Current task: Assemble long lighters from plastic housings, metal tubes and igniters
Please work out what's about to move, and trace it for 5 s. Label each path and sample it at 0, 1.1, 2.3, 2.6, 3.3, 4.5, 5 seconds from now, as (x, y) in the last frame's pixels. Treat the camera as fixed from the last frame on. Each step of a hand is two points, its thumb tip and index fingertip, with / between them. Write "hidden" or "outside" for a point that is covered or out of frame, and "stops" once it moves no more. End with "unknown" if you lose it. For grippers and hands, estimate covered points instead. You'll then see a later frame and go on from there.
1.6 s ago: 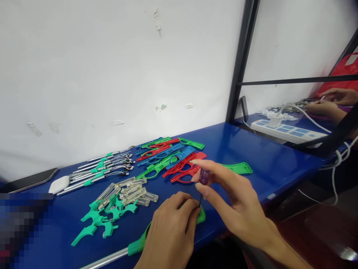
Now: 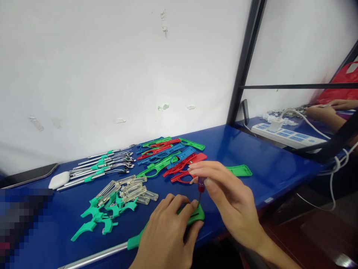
small screwdriver with purple handle: (201, 190) (199, 195) (200, 196) (199, 196) (201, 191) (199, 191) (192, 193)
assembled green long lighter: (140, 239) (138, 239) (140, 238) (140, 239) (140, 239) (132, 241) (189, 197)
left hand: (194, 219)/(199, 209) (194, 219)/(200, 209) (197, 219)/(201, 208) (196, 221)/(200, 209) (195, 220)/(200, 210) (188, 221)/(191, 203) unknown
right hand: (201, 183)/(189, 176) (197, 187)/(194, 176) (206, 183)/(193, 176) (203, 184)/(191, 178) (201, 187)/(195, 177) (206, 188)/(210, 187) (217, 201)/(197, 196)

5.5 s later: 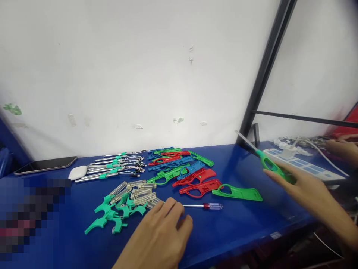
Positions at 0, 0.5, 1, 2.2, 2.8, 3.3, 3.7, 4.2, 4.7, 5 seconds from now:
assembled green long lighter: (270, 163) (238, 184) (204, 223) (201, 213) (205, 218) (206, 210) (227, 183) (266, 164) (257, 168) (258, 167)
left hand: (176, 227)/(190, 225) (172, 215)/(193, 205) (184, 223)/(191, 210) (167, 211)/(187, 202) (173, 210)/(186, 202) (165, 202)/(186, 194) (166, 208)/(186, 202) (153, 200)/(166, 204) (130, 190)/(136, 189) (131, 191)/(135, 190)
right hand: (265, 171)/(266, 164) (243, 197)/(236, 177) (222, 252)/(205, 212) (219, 225)/(212, 217) outside/(214, 201) (246, 260)/(214, 197) (241, 209)/(243, 183) (266, 181)/(261, 170) (260, 174)/(253, 172) (264, 170)/(260, 168)

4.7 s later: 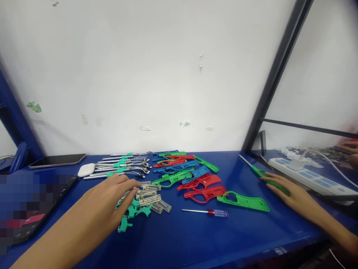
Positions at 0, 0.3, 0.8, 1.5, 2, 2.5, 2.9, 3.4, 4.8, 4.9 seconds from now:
green housing half: (244, 201) (244, 201) (237, 199) (241, 200) (235, 199) (247, 204) stops
red housing half: (205, 194) (205, 194) (205, 194) (205, 194) (205, 194) (202, 188) (199, 191) (185, 247) (191, 241) (191, 241)
metal tube with green collar and wires: hidden hidden hidden hidden hidden hidden (115, 173) (116, 171) (147, 243) (147, 242)
left hand: (138, 189)/(142, 189) (139, 191)/(141, 190) (139, 192)/(142, 193) (138, 191)/(142, 192) (140, 192)/(142, 194) (127, 186)/(132, 186) (115, 182)/(116, 178) (116, 180)/(115, 172) (140, 247)/(154, 236) (140, 247)/(154, 235)
right hand: (267, 184)/(260, 181) (271, 180)/(267, 177) (224, 200)/(215, 186) (236, 205)/(229, 191) (222, 199)/(215, 191) (211, 188)/(207, 193) (217, 195)/(205, 199) (197, 256)/(189, 249) (197, 252)/(187, 237) (197, 252)/(187, 238)

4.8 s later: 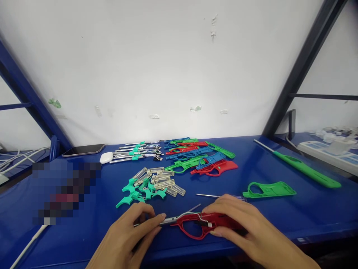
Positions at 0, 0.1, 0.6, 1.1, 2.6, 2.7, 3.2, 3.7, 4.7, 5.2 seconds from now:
clear plastic gas tank: hidden hidden hidden hidden hidden (163, 184) (163, 184) (163, 178) (156, 188) (159, 186)
left hand: (157, 224)/(169, 216) (157, 224)/(170, 215) (156, 226)/(173, 215) (154, 228)/(172, 214) (150, 215)/(158, 200) (143, 208)/(150, 197) (155, 184)/(158, 184) (154, 182)/(152, 176) (151, 190)/(151, 186) (156, 192)/(158, 195)
right hand: (212, 232)/(202, 218) (212, 232)/(202, 220) (212, 232)/(202, 219) (212, 230)/(205, 224) stops

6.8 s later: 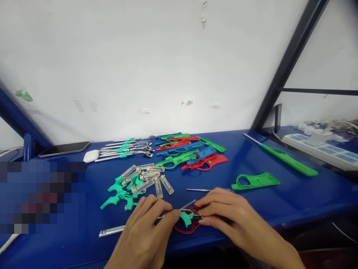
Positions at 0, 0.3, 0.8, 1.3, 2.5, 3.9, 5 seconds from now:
metal tube with green collar and wires: (157, 220) (157, 223) (158, 222) (157, 222) (157, 223) (156, 228) (146, 231)
teal plastic trigger: (186, 218) (189, 220) (190, 219) (190, 218) (191, 218) (192, 219) (193, 222)
left hand: (163, 216)/(181, 214) (165, 216)/(185, 213) (167, 213)/(186, 213) (170, 210)/(187, 212) (168, 215)/(186, 212) (166, 218)/(188, 213) (188, 235)/(194, 222)
right hand: (201, 222)/(194, 219) (201, 221)/(192, 217) (202, 222)/(194, 220) (202, 223)/(194, 221) (202, 222)/(196, 222) (203, 220)/(196, 223) (206, 231)/(196, 218)

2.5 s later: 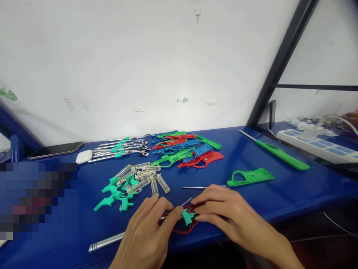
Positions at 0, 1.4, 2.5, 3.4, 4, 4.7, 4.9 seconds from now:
metal tube with green collar and wires: (152, 223) (151, 228) (140, 232) (152, 216) (147, 217) stops
left hand: (164, 214)/(182, 210) (161, 217)/(184, 211) (184, 233)/(190, 220) (161, 220)/(177, 205) (145, 214)/(169, 214) (152, 216)/(171, 216) (151, 216)/(169, 217)
right hand: (198, 220)/(192, 220) (199, 218)/(192, 221) (202, 228)/(191, 216) (200, 226)/(185, 219) (201, 226)/(181, 225) (201, 221)/(188, 195) (192, 206)/(184, 196)

